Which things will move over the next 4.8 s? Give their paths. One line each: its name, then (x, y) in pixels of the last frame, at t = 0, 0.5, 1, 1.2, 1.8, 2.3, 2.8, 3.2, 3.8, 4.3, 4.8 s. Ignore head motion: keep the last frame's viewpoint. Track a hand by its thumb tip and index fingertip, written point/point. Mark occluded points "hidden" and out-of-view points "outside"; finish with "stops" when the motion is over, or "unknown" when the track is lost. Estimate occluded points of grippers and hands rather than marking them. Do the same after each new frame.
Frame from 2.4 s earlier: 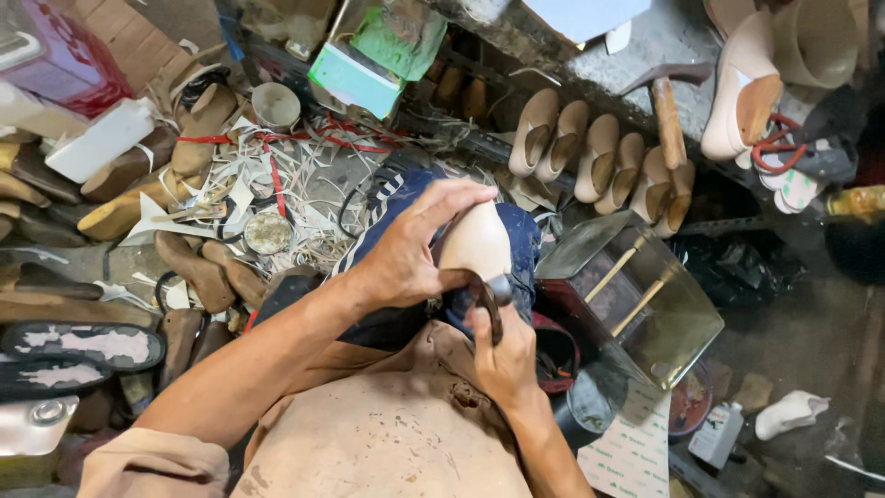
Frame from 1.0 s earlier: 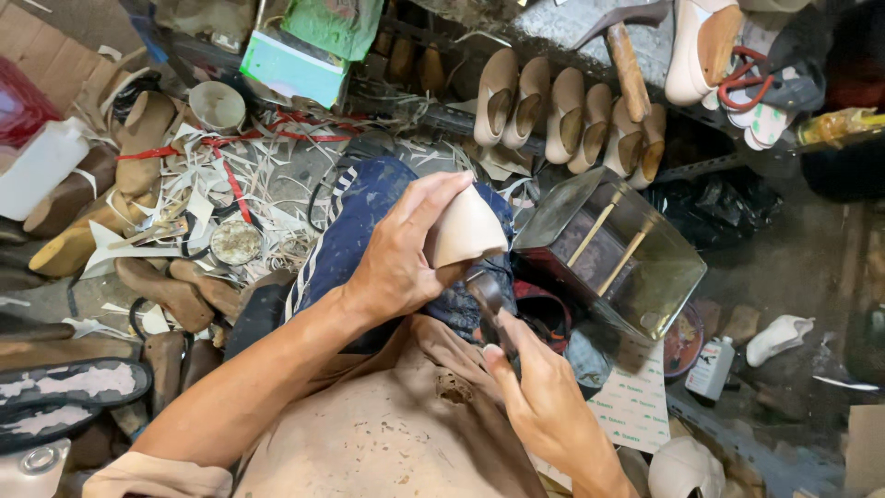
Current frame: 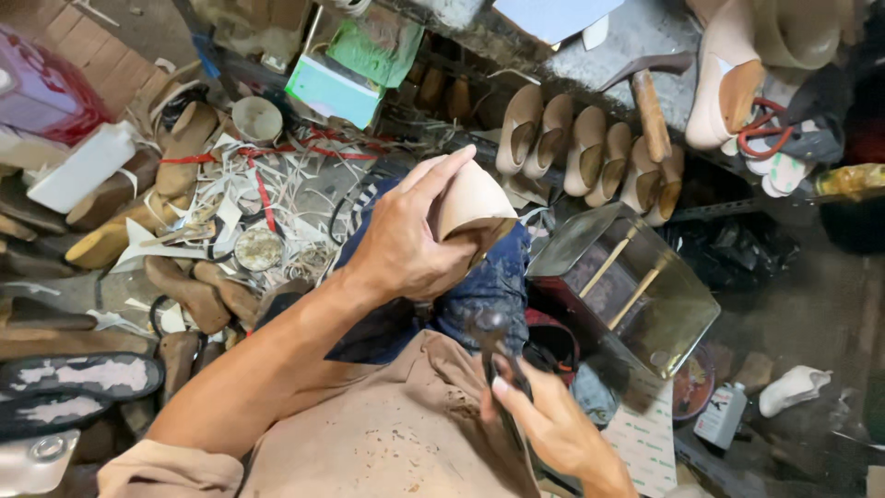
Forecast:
unfinished beige shoe on wooden last: (470, 210) (445, 278) (436, 278) (491, 266) (446, 368) (453, 295) (454, 285) (460, 298) (458, 289) (458, 289) (462, 281)
dark metal lasting pincers: (498, 360) (542, 364) (544, 355) (556, 340) (513, 402) (529, 329) (491, 341) (502, 360) (496, 336) (482, 331) (482, 341)
left hand: (472, 242)/(474, 149) (458, 294)/(468, 268) (481, 308)/(482, 267) (509, 292)/(510, 241) (453, 421)/(435, 296) (468, 334)/(449, 223) (483, 229)/(478, 224) (489, 248)/(490, 236) (489, 237)/(490, 228) (486, 239)/(486, 232) (476, 296)/(461, 234)
right hand: (498, 379)/(490, 411) (530, 365)/(518, 351) (523, 364)/(525, 342) (520, 355)/(527, 339) (470, 407)/(496, 374) (484, 353)/(505, 309) (484, 366)/(470, 344) (497, 379)/(488, 371) (490, 356)/(485, 377) (477, 349)/(469, 372) (482, 356)/(482, 372)

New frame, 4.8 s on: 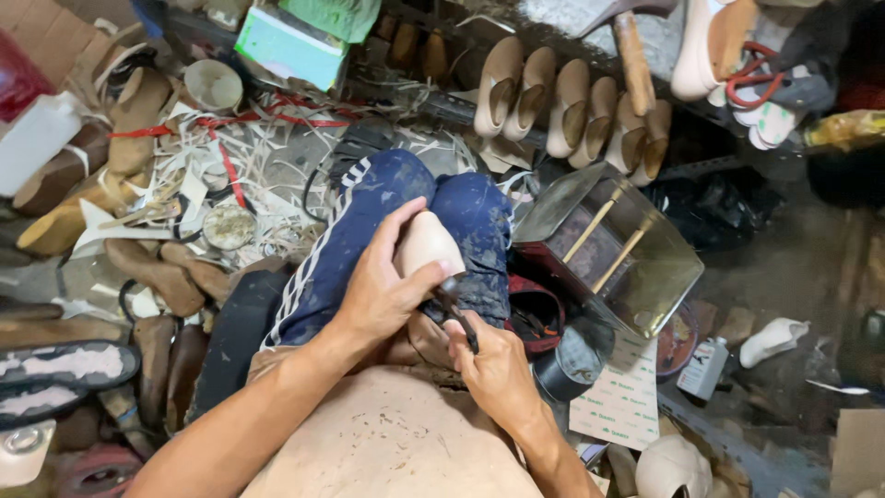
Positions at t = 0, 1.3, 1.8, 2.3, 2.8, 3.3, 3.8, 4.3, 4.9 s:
dark metal lasting pincers: (454, 313) (494, 357) stops
pale pink slip-on shoe on wooden last: (712, 44) (723, 6) (837, 156) (599, 351) (561, 366) (549, 367) (563, 359) (609, 299) (746, 109)
left hand: (442, 267)/(425, 202) (494, 283)/(497, 226) (497, 298)/(518, 227) (500, 299)/(517, 222) (498, 294)/(515, 223) (491, 306)/(517, 219) (492, 306)/(511, 234) (492, 265)/(493, 266) (452, 228)/(436, 179)
right hand: (454, 328)/(455, 344) (689, 61)/(728, 51) (762, 267)/(799, 226) (626, 362)/(558, 318) (575, 364)/(552, 348) (569, 360)/(546, 352) (578, 345)/(556, 348) (587, 291)/(567, 292) (768, 82)/(774, 78)

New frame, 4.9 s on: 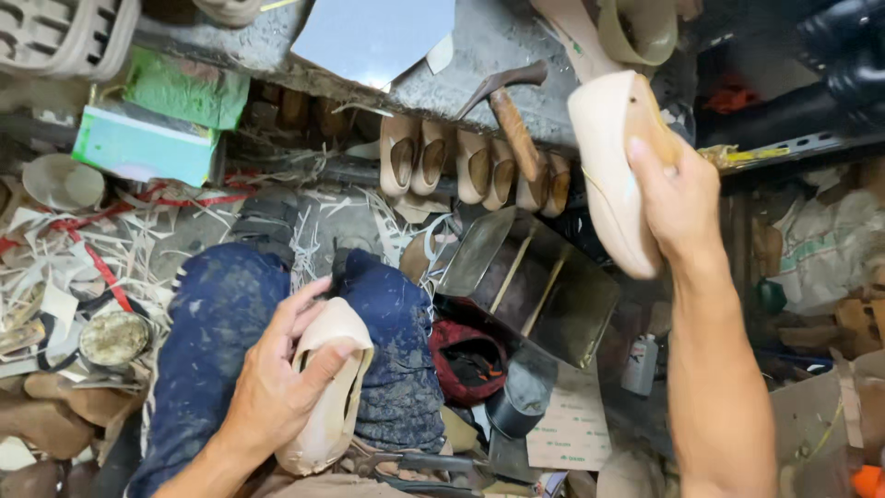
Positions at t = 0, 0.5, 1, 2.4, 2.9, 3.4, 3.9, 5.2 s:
unfinished beige shoe on wooden last: (326, 387) (319, 390) (326, 392) (338, 326) (341, 331) (336, 344) (339, 333) (347, 317)
dark metal lasting pincers: (426, 473) (426, 473) (426, 473) (426, 473) (422, 469) (415, 455) (372, 413) (375, 379)
pale pink slip-on shoe on wooden last: (622, 169) (579, 109) stops
wooden-handled cobbler's hammer: (510, 119) (502, 96) (453, 329) (491, 68) (512, 136) stops
left hand: (349, 344)/(329, 280) (340, 320)/(342, 292) (341, 320)/(345, 285) (300, 338)/(317, 299) (302, 330)/(311, 310) (309, 354)/(313, 335) (318, 367)/(326, 325) (329, 338)/(339, 306)
right hand: (636, 146)/(642, 135) (500, 107)/(522, 86) (424, 329)/(431, 338) (464, 75)/(476, 56) (416, 454)/(425, 430) (396, 455)/(390, 487) (378, 430)/(369, 409) (390, 389)/(392, 397)

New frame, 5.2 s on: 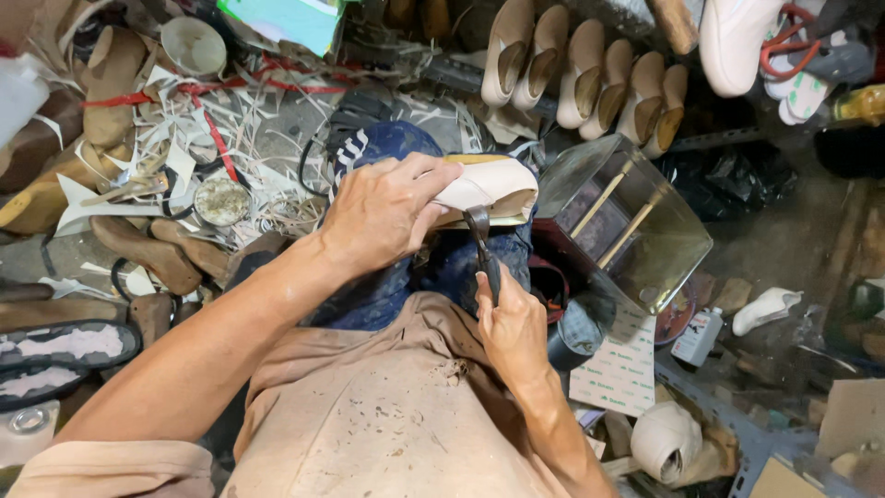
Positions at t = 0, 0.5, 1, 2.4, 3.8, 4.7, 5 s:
dark metal lasting pincers: (484, 252) (481, 258) (496, 230) (532, 254) (527, 221) (535, 217) (512, 216)
left hand: (443, 208)/(457, 179) (471, 210)/(479, 165) (467, 199)/(480, 164) (470, 237)/(507, 181) (490, 195)/(510, 154) (481, 210)/(512, 147) (487, 209)/(522, 151)
right hand: (484, 274)/(483, 284) (479, 281)/(476, 281) (496, 255)/(510, 209) (532, 272)/(529, 263) (518, 247)/(542, 204) (522, 246)/(548, 202) (507, 240)/(530, 192)

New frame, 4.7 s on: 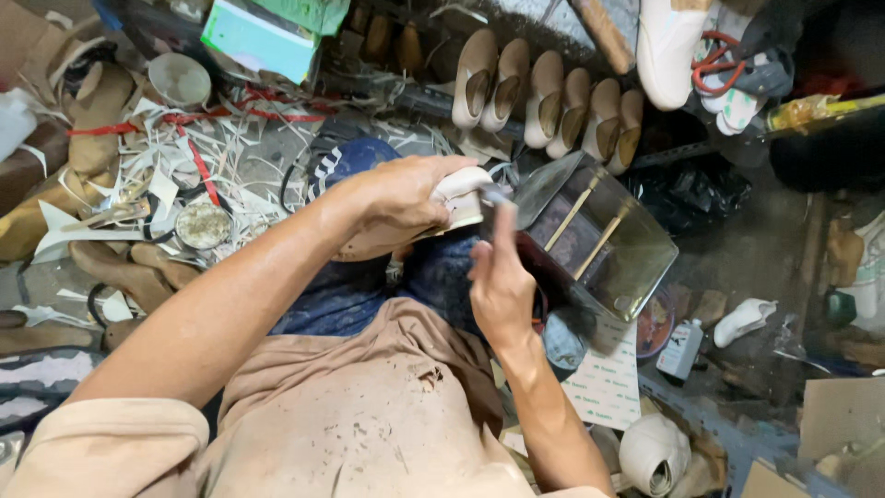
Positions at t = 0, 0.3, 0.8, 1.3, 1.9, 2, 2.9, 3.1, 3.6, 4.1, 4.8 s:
unfinished beige shoe on wooden last: (426, 208) (425, 204) (424, 210) (422, 205) (426, 206) (418, 211) (427, 205) (430, 210) (434, 226) (412, 194) (416, 236)
dark metal lasting pincers: (492, 219) (472, 218) (486, 234) (482, 319) (453, 262) (455, 263) (456, 268) (452, 265) (461, 286) (518, 345) (442, 286)
left hand: (449, 219)/(476, 162) (454, 217)/(485, 165) (441, 229)/(471, 164) (395, 203)/(401, 173) (405, 206)/(410, 188) (381, 207)/(392, 191) (401, 207)/(391, 202) (390, 246)/(388, 194) (402, 275)/(415, 227) (387, 229)/(386, 174) (394, 266)/(404, 228)
right hand: (486, 250)/(508, 208) (472, 245)/(491, 199) (477, 260)/(500, 204) (480, 308)/(456, 290) (439, 266)/(433, 246) (440, 267)/(434, 246) (440, 272)/(432, 254) (449, 293)/(442, 291) (490, 317)/(477, 282) (518, 367)/(520, 347) (456, 314)/(451, 289)

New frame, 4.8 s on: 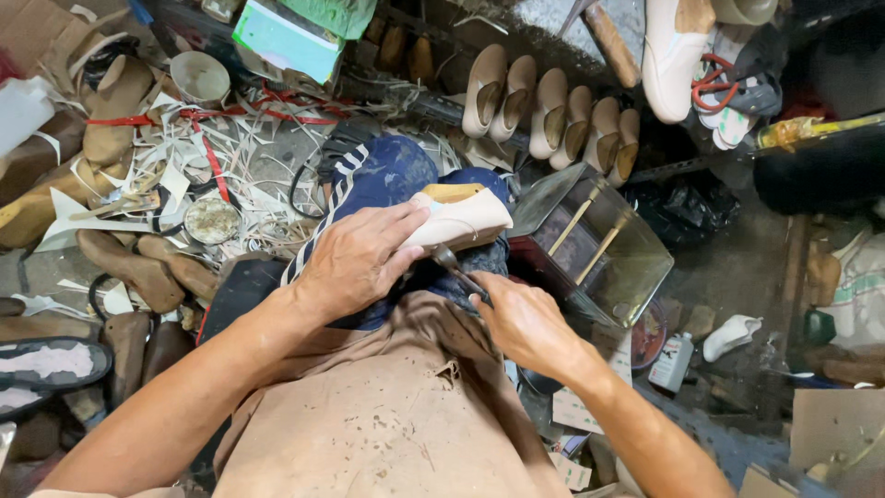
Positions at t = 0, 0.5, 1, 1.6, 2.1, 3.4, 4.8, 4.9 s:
dark metal lasting pincers: (462, 274) (459, 249) (457, 272) (460, 265) (460, 279) (469, 279) (476, 325) (476, 325)
wooden-handled cobbler's hammer: (607, 39) (607, 39) (607, 39) (607, 39) (607, 39) (607, 39) (616, 63) (586, 114)
left hand: (421, 250)/(431, 213) (407, 228)/(423, 194) (414, 241)/(430, 209) (424, 232)/(436, 200) (426, 233)/(438, 203) (441, 249)/(450, 209) (435, 234)/(417, 204) (446, 231)/(418, 203)
right hand: (475, 300)/(470, 278) (483, 271)/(478, 253) (469, 290)/(473, 288) (466, 288)/(460, 276) (464, 302)/(452, 299) (480, 303)/(482, 280) (608, 79)/(612, 71) (567, 146)/(577, 131)

